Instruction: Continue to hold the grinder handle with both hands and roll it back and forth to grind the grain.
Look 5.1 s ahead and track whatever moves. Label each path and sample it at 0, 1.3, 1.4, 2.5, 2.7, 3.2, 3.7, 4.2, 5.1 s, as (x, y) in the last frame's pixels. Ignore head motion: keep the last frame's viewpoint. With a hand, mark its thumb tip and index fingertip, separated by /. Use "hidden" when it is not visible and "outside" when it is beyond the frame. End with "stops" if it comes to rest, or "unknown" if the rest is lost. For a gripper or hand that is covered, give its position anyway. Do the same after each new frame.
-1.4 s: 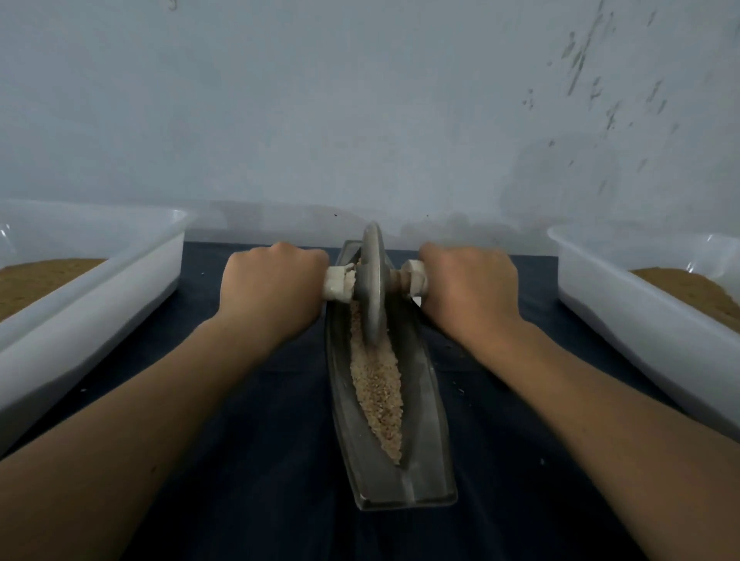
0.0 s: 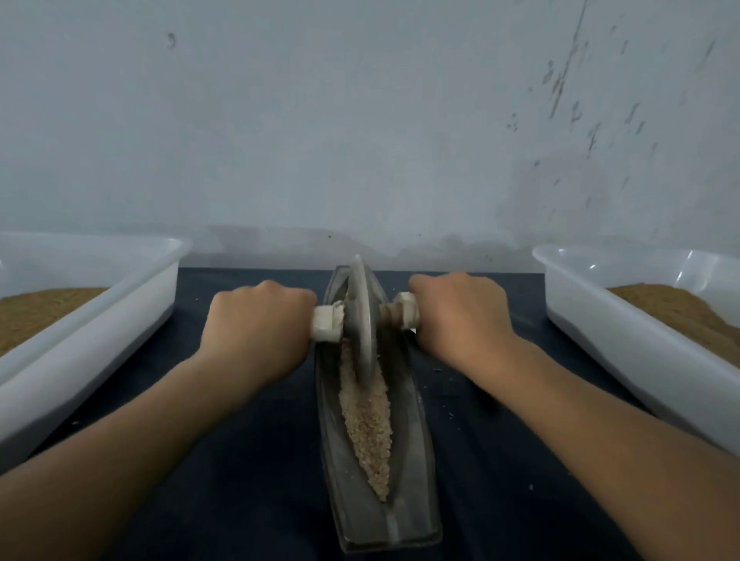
metal grinding wheel with white-wrapped handles: (362, 318) (383, 373) (384, 368) (383, 369) (371, 347) (375, 362) (376, 372) (379, 365) (361, 315)
left hand: (295, 320)/(296, 320) (281, 376)/(284, 357) (284, 378)/(293, 352) (280, 382)/(280, 361) (293, 366)/(286, 349) (297, 373)/(296, 356) (273, 392)/(278, 370) (281, 377)/(276, 358) (307, 309)/(305, 309)
right hand: (428, 315)/(426, 308) (471, 387)/(464, 373) (451, 383)/(448, 372) (472, 393)/(464, 371) (445, 371)/(449, 352) (460, 398)/(460, 383) (482, 405)/(471, 381) (487, 408)/(475, 385) (424, 318)/(427, 311)

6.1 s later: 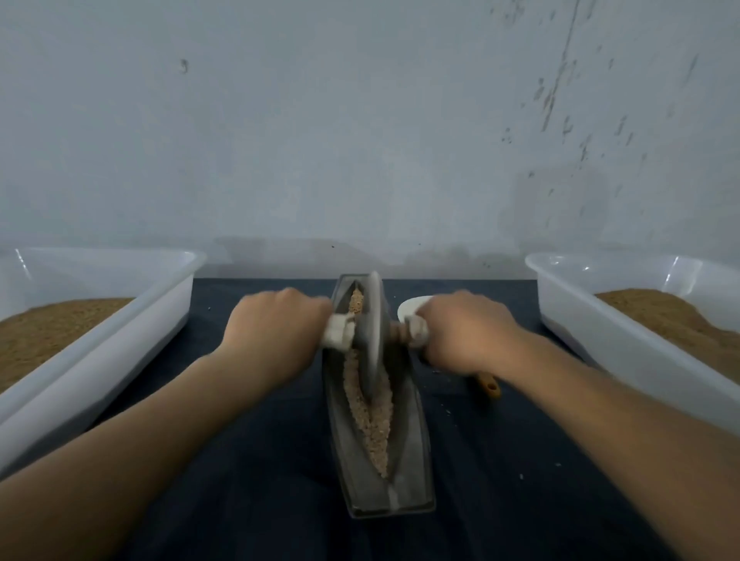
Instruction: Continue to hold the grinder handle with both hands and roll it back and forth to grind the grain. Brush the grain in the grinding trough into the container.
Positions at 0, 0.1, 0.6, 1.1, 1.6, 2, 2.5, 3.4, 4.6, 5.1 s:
metal grinding wheel with white-wrapped handles: (372, 332) (365, 305) (372, 338) (371, 328) (373, 320) (368, 326) (375, 312) (368, 310) (266, 278) (231, 309)
left hand: (302, 337)/(309, 329) (307, 300)/(312, 295) (303, 339)/(311, 333) (311, 324)/(310, 319) (313, 314)/(316, 314) (311, 322)/(311, 319) (308, 302)/(311, 305) (307, 312)/(312, 311) (262, 336)/(244, 335) (232, 342)/(216, 343)
right hand: (436, 355)/(440, 349) (418, 304)/(415, 306) (440, 354)/(437, 343) (425, 328)/(431, 325) (427, 326)/(432, 324) (421, 322)/(425, 317) (414, 316)/(422, 320) (418, 309)/(421, 312) (449, 322)/(472, 248) (459, 333)/(492, 288)

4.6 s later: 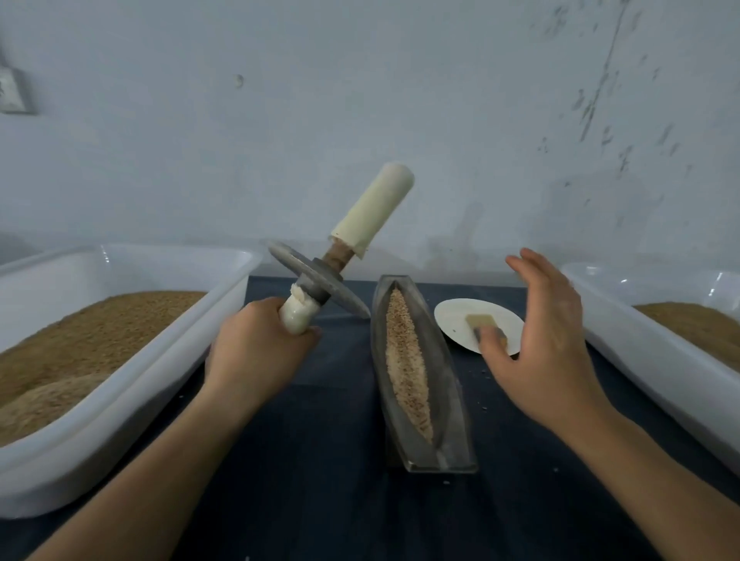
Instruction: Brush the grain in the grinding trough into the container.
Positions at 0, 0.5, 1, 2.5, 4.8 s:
metal grinding wheel with white-wrapped handles: (320, 279) (284, 305) (293, 312) (302, 321) (302, 321)
boat-shaped metal grinding trough: (413, 370) (413, 370) (413, 370) (413, 370) (396, 259)
small brush with orange handle: (493, 340) (493, 340) (493, 340) (493, 340) (506, 348)
left hand: (316, 331)/(300, 329) (285, 336)/(271, 336) (285, 348)/(265, 340) (314, 345)/(274, 352) (381, 263)/(419, 275)
right hand: (487, 326)/(512, 259) (494, 338)/(528, 296) (490, 337)/(526, 310) (490, 348)/(519, 316) (497, 368)/(516, 378)

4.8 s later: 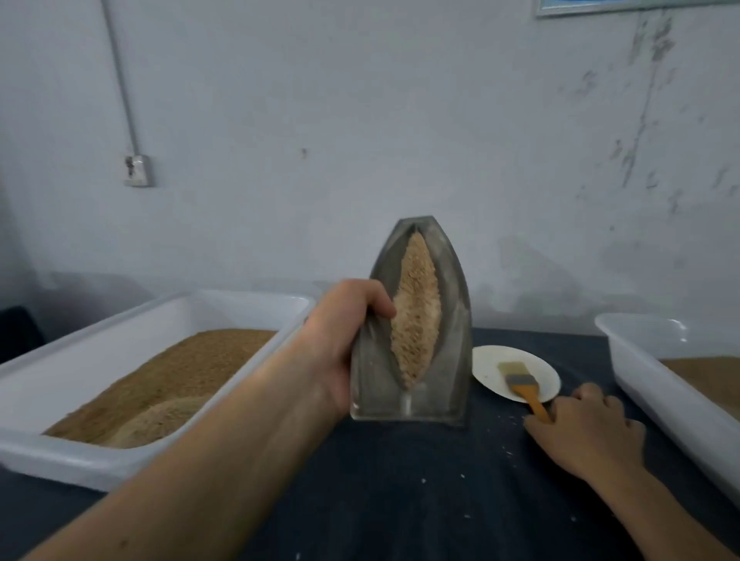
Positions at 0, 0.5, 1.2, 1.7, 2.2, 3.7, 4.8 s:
boat-shaped metal grinding trough: (414, 320) (255, 316) (117, 313) (117, 319) (114, 317) (90, 292) (83, 271)
small brush with orange handle: (530, 394) (371, 328) (85, 209) (73, 221) (81, 272) (101, 329) (80, 302)

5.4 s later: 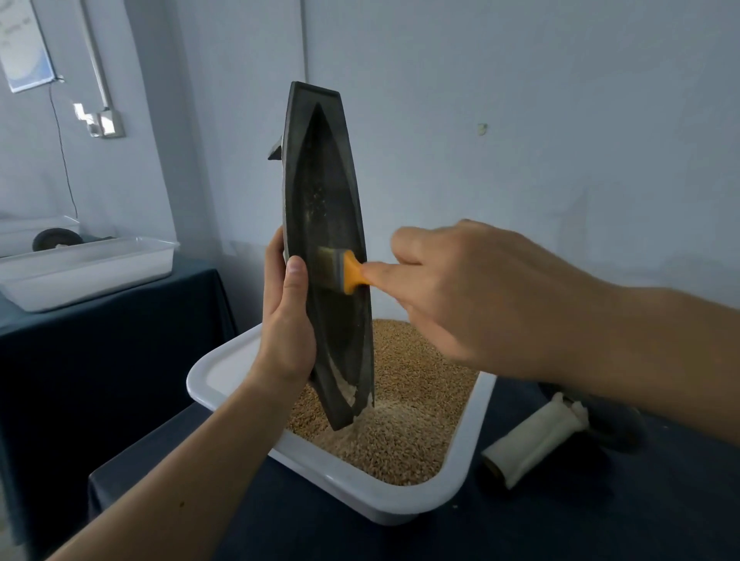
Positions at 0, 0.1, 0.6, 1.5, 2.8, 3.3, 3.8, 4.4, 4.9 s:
boat-shaped metal grinding trough: (327, 254) (330, 254) (318, 245) (316, 225) hidden (340, 208) (694, 313) outside outside
small brush with orange handle: (358, 273) (337, 284) (401, 372) (380, 391) (399, 378) (585, 343) outside outside outside
left hand: (298, 255)/(303, 226) (303, 256)/(308, 226) (289, 256)/(290, 225) (293, 257)/(283, 220) unknown
right hand: (417, 307)/(380, 289) (365, 312)/(348, 295) (459, 412)/(432, 402) (420, 403)/(388, 409) (424, 381)/(409, 379) (647, 364)/(590, 339) outside outside outside

